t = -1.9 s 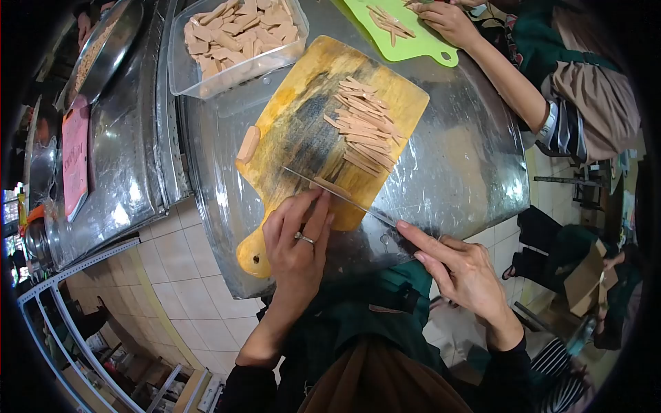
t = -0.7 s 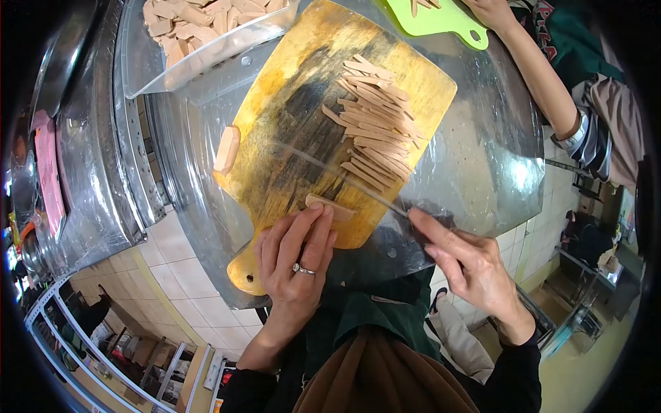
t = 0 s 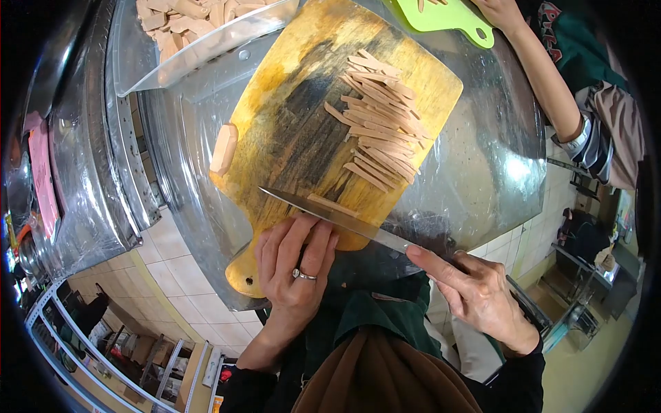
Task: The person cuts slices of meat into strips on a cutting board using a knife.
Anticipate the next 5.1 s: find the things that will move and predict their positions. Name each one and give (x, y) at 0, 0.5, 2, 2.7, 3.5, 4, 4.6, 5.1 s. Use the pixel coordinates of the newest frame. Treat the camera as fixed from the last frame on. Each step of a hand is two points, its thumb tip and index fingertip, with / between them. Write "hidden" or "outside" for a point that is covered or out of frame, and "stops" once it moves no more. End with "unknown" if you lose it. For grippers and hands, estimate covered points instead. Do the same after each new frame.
kitchen knife with black handle: (359, 227) (344, 198) (348, 229) (338, 209) (373, 238) (386, 245) (380, 246) (369, 234)
oblong pink meat slice: (223, 149) (223, 149) (223, 149) (223, 149) (225, 141) (243, 153) (313, 206) (315, 205)
left hand: (325, 234)/(325, 219) (325, 232)/(326, 215) (320, 235)/(326, 220) (317, 234)/(324, 219) (217, 172)/(210, 141) (253, 165)/(238, 150) (327, 230)/(318, 212) (310, 227)/(302, 206)
right hand: (440, 280)/(412, 248) (420, 253)/(400, 214) (398, 300)/(395, 266) (391, 267)/(378, 219) (409, 281)/(401, 249) (411, 279)/(408, 250) (413, 287)/(410, 257) (418, 284)/(410, 255)

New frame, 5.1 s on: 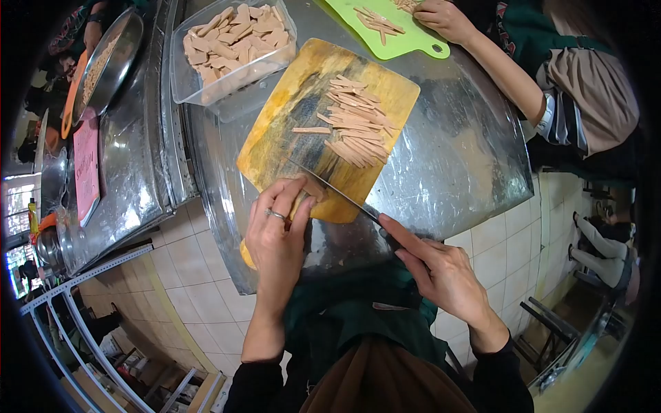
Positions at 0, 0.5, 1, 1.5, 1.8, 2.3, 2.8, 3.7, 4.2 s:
kitchen knife with black handle: (353, 203) (342, 213) (332, 209) (332, 180) (330, 203) (332, 215) (331, 218) (325, 197) (322, 203)
oblong pink meat slice: (313, 188) (310, 187) (311, 196) (310, 193) (312, 192) (310, 196) (309, 201) (310, 192) (310, 194)
left hand: (308, 201)/(300, 181) (309, 203)/(305, 185) (308, 209)/(304, 189) (307, 207)/(306, 187) (309, 204)/(304, 187) (307, 209)/(300, 191) (305, 214)/(301, 195) (309, 204)/(302, 188) (309, 203)/(301, 190)
right hand: (404, 254)/(386, 215) (402, 285)/(378, 233) (393, 279)/(362, 217) (389, 251)/(365, 195) (390, 270)/(365, 214) (398, 281)/(360, 230) (395, 286)/(360, 231) (384, 258)/(359, 205) (386, 266)/(354, 213)

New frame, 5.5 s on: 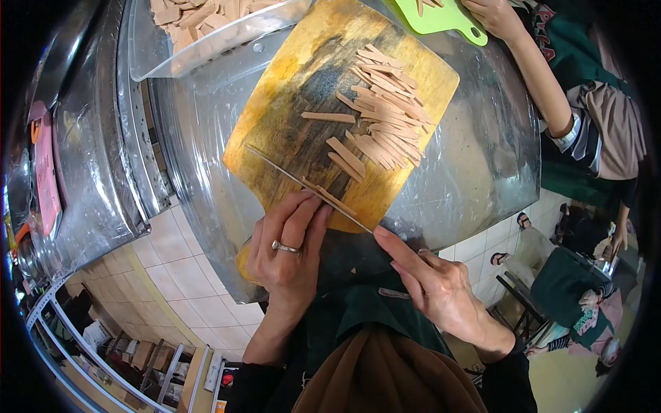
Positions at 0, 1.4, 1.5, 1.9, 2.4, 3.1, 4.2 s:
kitchen knife with black handle: (333, 204) (427, 167) (426, 171) (421, 182) (405, 200) (371, 214) (366, 216)
thick pink meat strip: hidden hidden hidden (353, 168) (339, 196) (327, 198) (327, 192)
left hand: (321, 210)/(313, 199) (337, 148)/(333, 131) (345, 152)/(337, 129) (353, 155)/(335, 141) (322, 187)/(316, 175) (316, 223)/(324, 206) (310, 222)/(320, 200)
right hand: (401, 270)/(379, 227) (448, 241)/(455, 193) (447, 244)/(455, 197) (443, 246)/(451, 206) (434, 263)/(437, 222) (430, 267)/(416, 236) (433, 271)/(408, 234)

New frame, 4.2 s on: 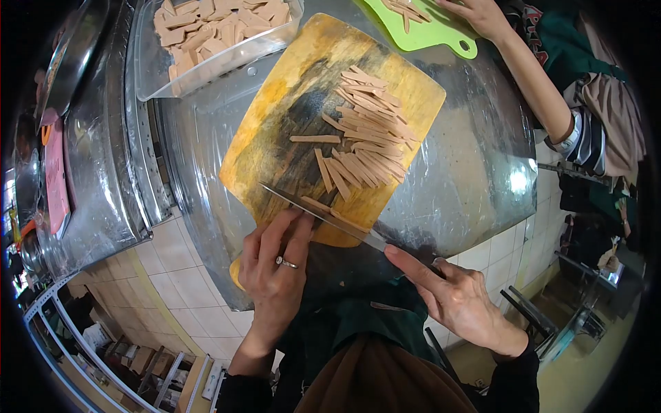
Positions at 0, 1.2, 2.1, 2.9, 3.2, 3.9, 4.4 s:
kitchen knife with black handle: (353, 230) (375, 242) (367, 268) (380, 215) (374, 222) (353, 230) (355, 235)
thick pink meat strip: hidden hidden (333, 175) (326, 221) (326, 223) (322, 213) (322, 214)
left hand: (300, 235)/(307, 215) (286, 161)/(287, 146) (334, 175)/(315, 158) (311, 223)/(301, 207) (301, 233)/(301, 222) (306, 241)/(315, 219) (306, 236)/(312, 221)
right hand: (422, 285)/(391, 248) (440, 296)/(427, 268) (422, 305)/(412, 285) (429, 268)/(416, 234) (426, 280)/(415, 250) (420, 284)/(402, 251) (425, 291)/(396, 256)

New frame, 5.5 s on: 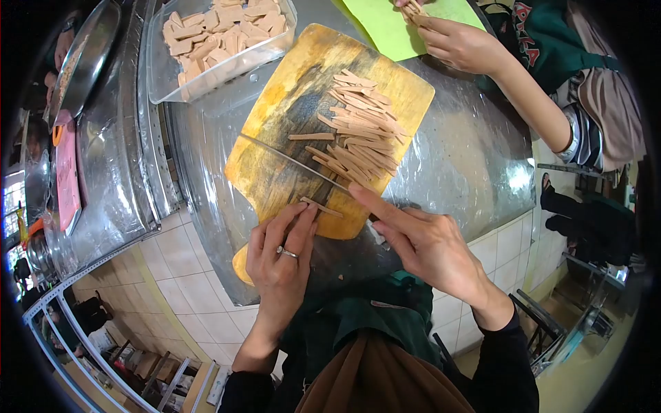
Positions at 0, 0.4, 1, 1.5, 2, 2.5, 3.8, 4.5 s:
kitchen knife with black handle: (325, 178) (335, 237) (352, 222) (355, 224) (356, 224) (351, 216) (359, 185) (362, 206)
short pink meat strip: hidden hidden hidden hidden hidden hidden (275, 126) (320, 207)
left hand: (309, 226)/(311, 206) (253, 226)/(248, 218) (339, 159)/(334, 147) (357, 185)/(357, 166) (359, 189)/(364, 174) (338, 168)/(338, 155) (277, 136)/(263, 133) (296, 226)/(294, 215)
right hand: (381, 234)/(358, 187) (404, 280)/(376, 250) (403, 258)/(377, 239) (404, 256)/(377, 238) (401, 257)/(374, 237) (398, 250)/(371, 227) (400, 235)/(389, 195) (407, 258)/(395, 222)

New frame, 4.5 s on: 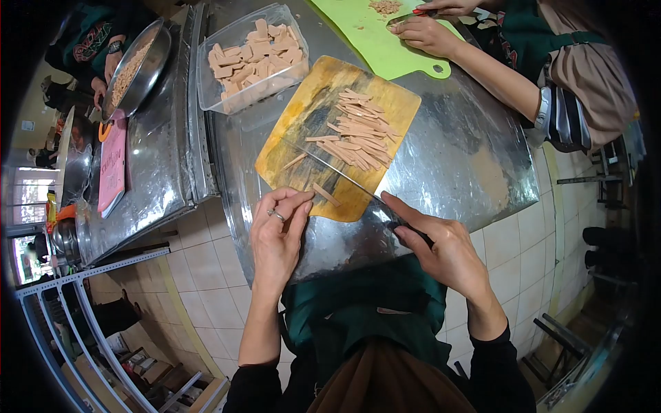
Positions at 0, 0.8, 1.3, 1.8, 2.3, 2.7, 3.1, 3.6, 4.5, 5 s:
kitchen knife with black handle: (358, 186) (331, 201) (379, 157) (439, 145) (376, 201) (352, 181) (363, 143) (365, 141) (377, 176) (359, 202)
left hand: (307, 206)/(306, 196) (258, 199)/(257, 198) (306, 173)/(305, 166) (374, 167)/(373, 152) (264, 135)/(264, 127) (236, 138)/(236, 128) (222, 68)/(223, 61) (255, 54)/(247, 53) (314, 194)/(307, 172) (326, 212)/(328, 193)
right hand: (401, 234)/(386, 198) (387, 244)/(358, 207) (424, 205)/(410, 162) (464, 206)/(461, 162) (425, 246)/(407, 214) (407, 229)/(384, 189) (408, 182)/(392, 149) (408, 181)/(393, 149) (418, 223)/(404, 188) (414, 249)/(394, 218)

